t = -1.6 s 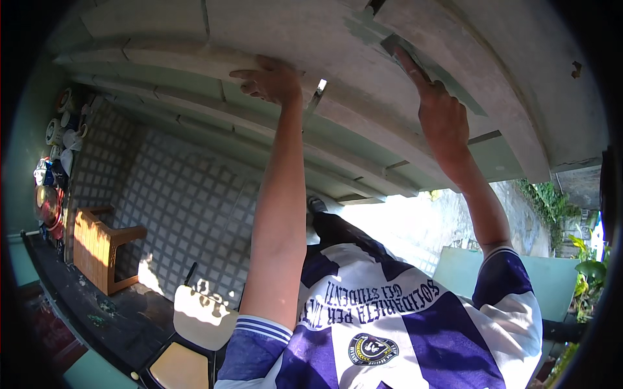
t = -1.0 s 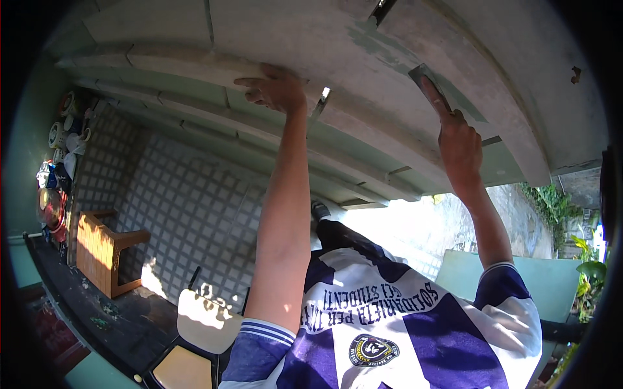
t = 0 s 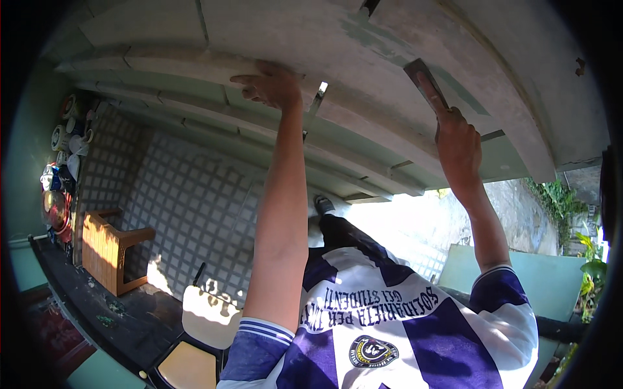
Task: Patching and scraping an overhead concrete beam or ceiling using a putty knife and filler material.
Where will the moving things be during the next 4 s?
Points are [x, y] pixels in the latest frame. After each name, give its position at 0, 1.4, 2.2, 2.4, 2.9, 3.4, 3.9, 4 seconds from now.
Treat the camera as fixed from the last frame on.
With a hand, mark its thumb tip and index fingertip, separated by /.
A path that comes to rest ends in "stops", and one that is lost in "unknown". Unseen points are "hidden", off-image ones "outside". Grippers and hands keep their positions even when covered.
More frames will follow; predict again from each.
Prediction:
metal putty knife: [428, 87] [431, 95] [443, 106] [433, 98] [442, 105] [415, 76] [431, 81] [432, 81]
right hand: [448, 115]/[424, 77] [448, 123]/[427, 85] [455, 124]/[439, 93] [446, 124]/[430, 88] [452, 126]/[437, 90] [436, 105]/[409, 68] [449, 107]/[426, 69] [448, 105]/[424, 68]

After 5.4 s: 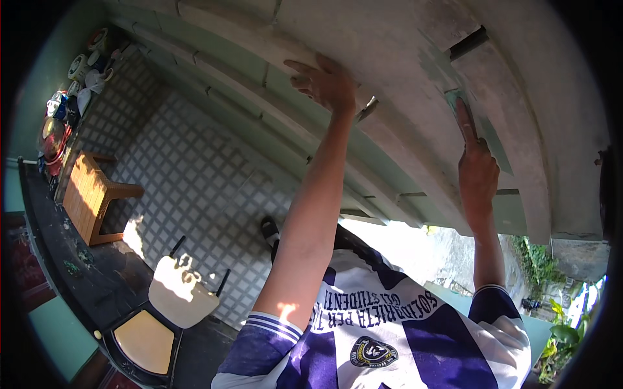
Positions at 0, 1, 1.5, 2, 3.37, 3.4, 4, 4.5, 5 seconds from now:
metal putty knife: [463, 118] [462, 123] [455, 110] [445, 104] [452, 105] [451, 105] [467, 121] [471, 126] [478, 131]
right hand: [478, 144]/[461, 103] [473, 149]/[461, 109] [469, 136]/[453, 92] [459, 138]/[445, 91] [469, 140]/[457, 101] [466, 136]/[454, 98] [483, 144]/[467, 106] [485, 155]/[471, 118] [486, 157]/[478, 118]

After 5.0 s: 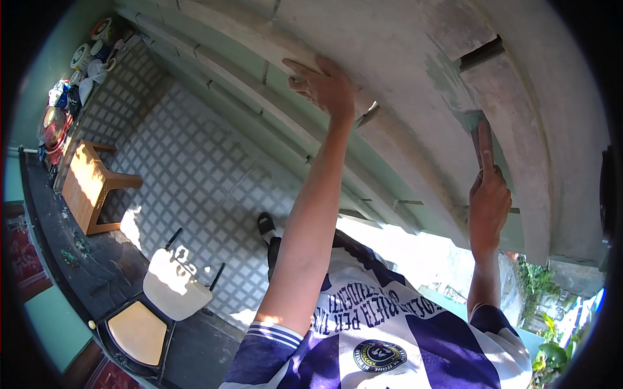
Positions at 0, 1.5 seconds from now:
metal putty knife: [482, 144] [472, 133]
right hand: [489, 171]/[483, 130] [487, 157]/[472, 114]

